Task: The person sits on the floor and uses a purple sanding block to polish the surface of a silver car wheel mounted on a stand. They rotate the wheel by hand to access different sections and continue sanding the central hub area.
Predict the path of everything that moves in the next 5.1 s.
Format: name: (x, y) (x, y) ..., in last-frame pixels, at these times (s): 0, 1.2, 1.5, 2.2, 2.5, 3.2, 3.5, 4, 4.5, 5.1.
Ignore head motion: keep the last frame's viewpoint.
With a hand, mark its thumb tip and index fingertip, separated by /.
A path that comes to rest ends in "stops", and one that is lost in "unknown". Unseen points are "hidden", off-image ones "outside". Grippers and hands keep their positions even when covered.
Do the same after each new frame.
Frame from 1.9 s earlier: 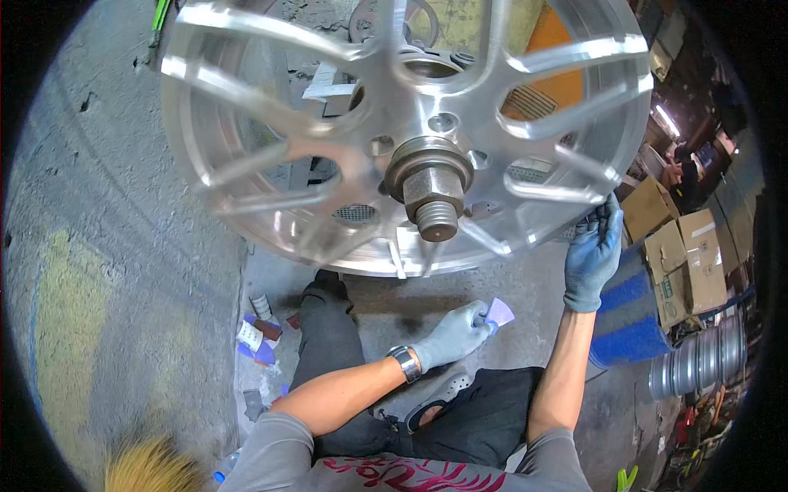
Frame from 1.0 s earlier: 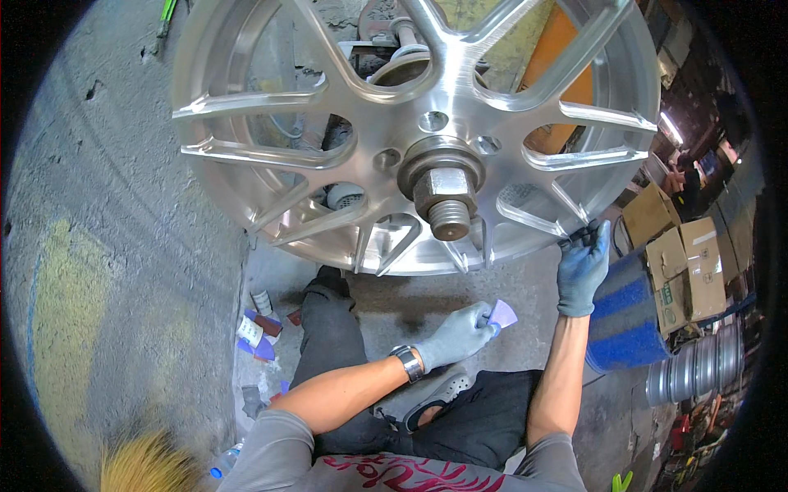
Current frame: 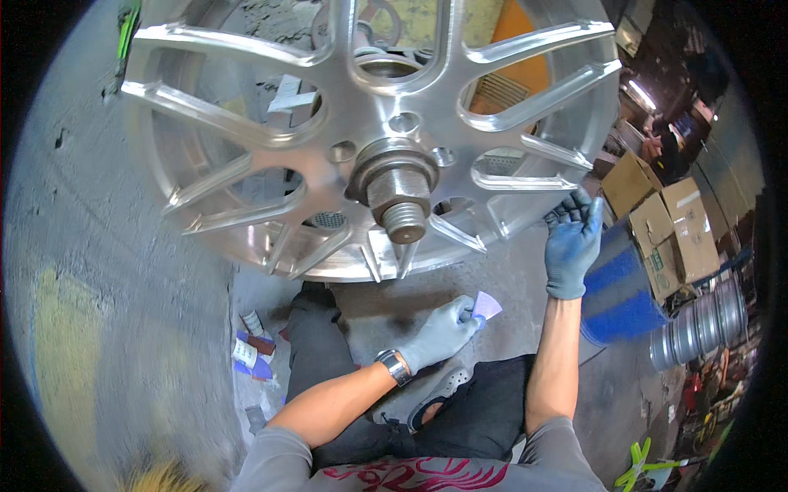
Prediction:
right hand: (600, 205)/(575, 193) (588, 206)/(560, 191) (578, 208)/(552, 204) (578, 208)/(553, 201) (580, 205)/(551, 198) (573, 209)/(544, 207) (591, 205)/(562, 190) (570, 211)/(544, 217) (589, 209)/(559, 192) (574, 205)/(546, 204)

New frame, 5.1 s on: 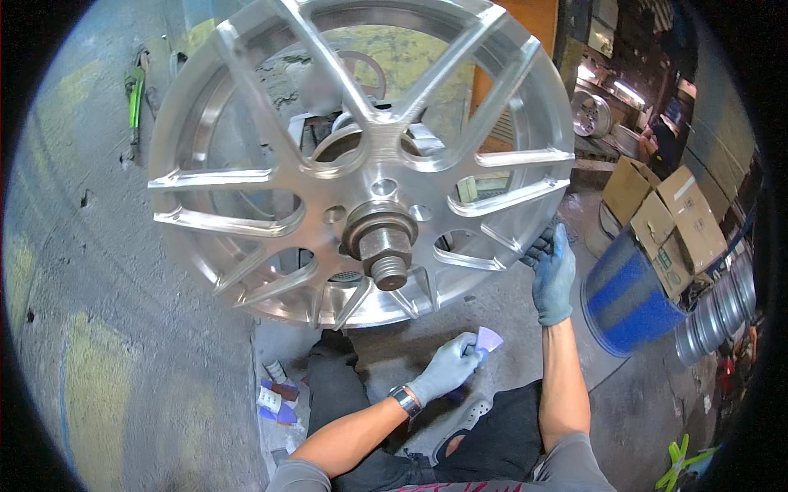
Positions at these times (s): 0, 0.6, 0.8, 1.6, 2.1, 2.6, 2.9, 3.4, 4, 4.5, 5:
silver alloy car wheel: (378, 215) (390, 211) (392, 212) (386, 215) (387, 215) (398, 212) (396, 211) (389, 215) (408, 203) (411, 202) (418, 196)
purple sanding pad: (489, 339) (491, 338) (492, 339) (490, 340) (491, 339) (492, 337) (492, 338) (489, 342) (478, 345) (478, 339) (469, 342)
left hand: (482, 354)/(480, 348) (485, 350)/(479, 346) (487, 351)/(480, 348) (483, 353)/(480, 347) (485, 352)/(482, 347) (486, 351)/(481, 347) (486, 350)/(481, 347) (483, 353)/(476, 349) (472, 355)/(466, 348) (471, 350)/(466, 341) (461, 351)/(455, 343)
right hand: (563, 225)/(536, 229) (570, 227)/(546, 222) (563, 230)/(537, 235) (568, 228)/(541, 227) (578, 225)/(547, 226) (566, 229)/(547, 236) (545, 238)/(522, 247) (509, 264)/(485, 270) (575, 226)/(546, 225) (605, 138)/(575, 129) (590, 185)/(566, 175)

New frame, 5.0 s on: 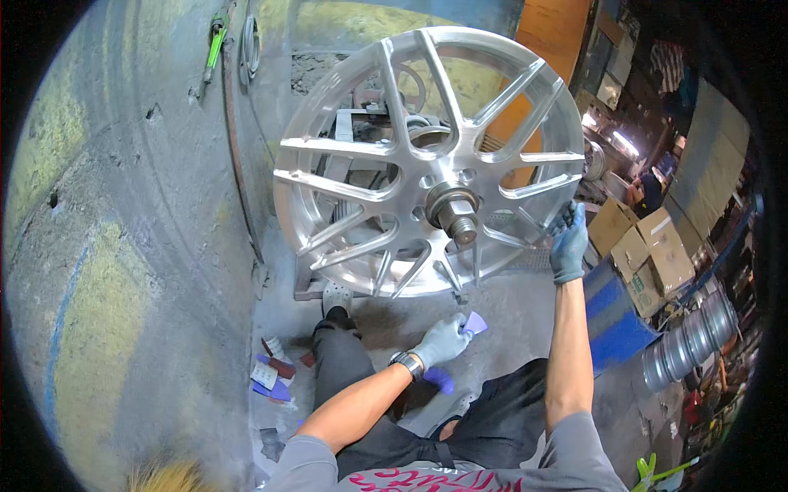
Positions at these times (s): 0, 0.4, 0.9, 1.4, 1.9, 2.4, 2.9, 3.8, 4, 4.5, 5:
silver alloy car wheel: (447, 197) (437, 195) (420, 191) (425, 192) (426, 193) (426, 193) (418, 190) (407, 191) (412, 195) (420, 196) (436, 195)
purple sanding pad: (474, 325) (461, 347) (437, 363) (439, 367) (441, 367) (441, 366) (438, 366) hidden hidden (442, 370) (448, 367)
left hand: (468, 331)/(461, 327) (456, 353)/(450, 346) (430, 365)/(429, 357) (432, 370)/(429, 363) (435, 372)/(432, 362) (434, 369)/(432, 362) (433, 371)/(428, 361) (427, 375)/(423, 370) (431, 380)/(428, 372) (434, 372)/(432, 363) (439, 371)/(438, 364)
right hand: (583, 206)/(565, 198) (541, 248)/(524, 244) (471, 289)/(447, 286) (555, 245)/(528, 239) (576, 208)/(554, 200) (554, 234)/(537, 233) (512, 264)/(494, 262) (448, 291)/(425, 284) (445, 295)/(424, 288) (485, 288)/(464, 285) (595, 180)/(571, 176)

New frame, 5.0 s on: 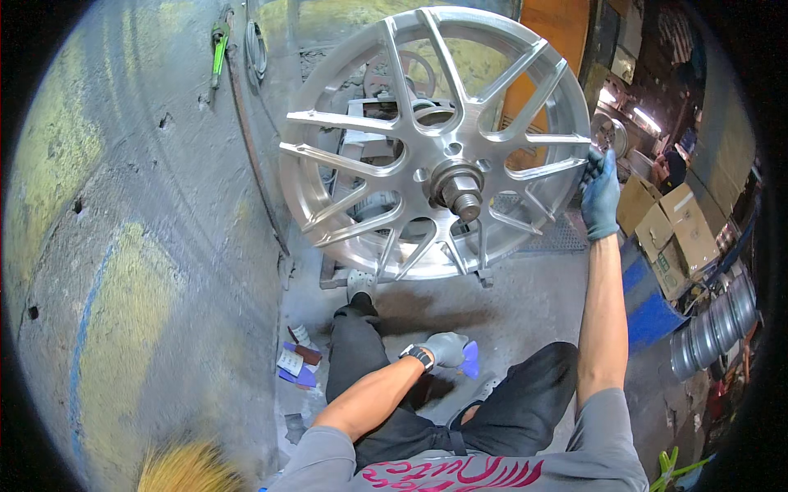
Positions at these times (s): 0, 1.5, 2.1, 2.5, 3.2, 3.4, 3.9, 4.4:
right hand: (610, 153)/(585, 150) (546, 239)/(530, 238) (496, 270)/(475, 263) (493, 269)/(468, 269) (605, 175)/(583, 165) (601, 184)/(579, 175) (578, 217)/(557, 210) (539, 246)/(523, 249)

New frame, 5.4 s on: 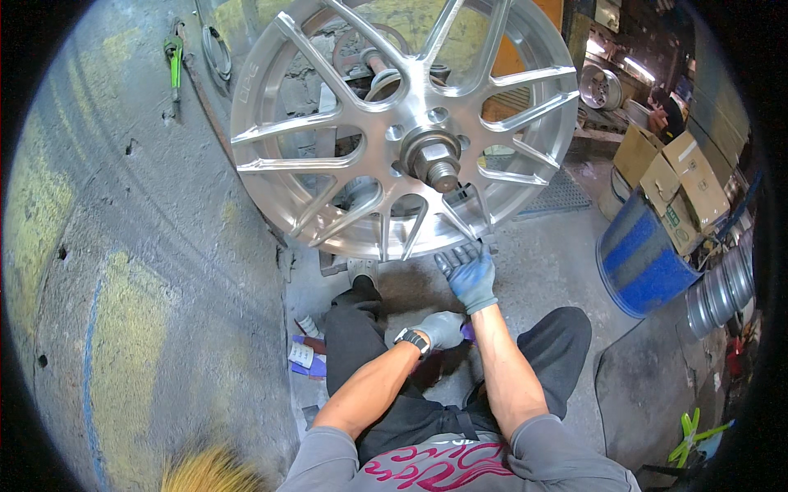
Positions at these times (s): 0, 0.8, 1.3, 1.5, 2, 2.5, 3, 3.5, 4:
silver alloy car wheel: (426, 149) (428, 148) (429, 147) (429, 147) (428, 147) (426, 147) (431, 148) (441, 145) (441, 142)
right hand: (485, 242)/(461, 241) (491, 240)/(466, 239) (492, 240)/(468, 240) (491, 239)/(467, 240) (491, 239)/(467, 240) (491, 240)/(468, 241) (491, 240)/(468, 240) (570, 182)/(548, 186) (597, 141)/(572, 132)

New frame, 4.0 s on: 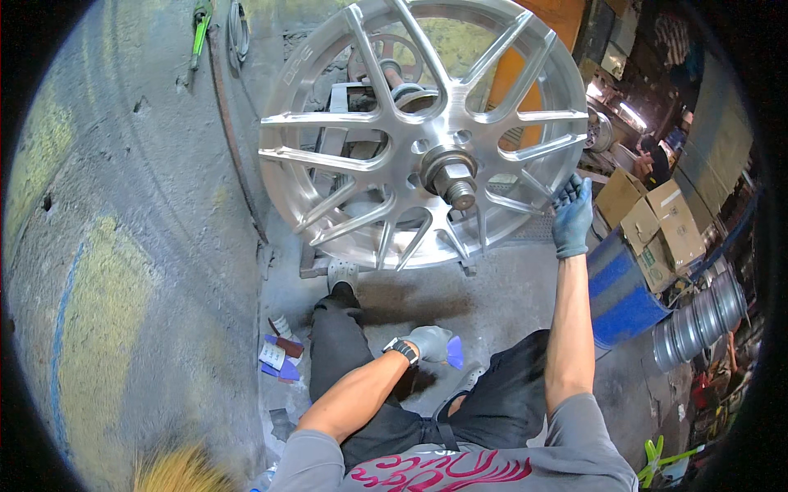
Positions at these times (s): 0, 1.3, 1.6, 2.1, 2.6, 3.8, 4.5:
silver alloy car wheel: (443, 162) (427, 166) (423, 164) (432, 162) stops
purple sanding pad: (454, 347) (446, 349) (442, 352) (449, 349) (449, 348) (433, 353) (447, 349)
right hand: (590, 181)/(568, 170) (491, 258)/(475, 256) (461, 267)/(441, 265) (552, 224)/(533, 223) (593, 174)/(572, 160) (451, 275)/(425, 271) (578, 193)/(556, 184)

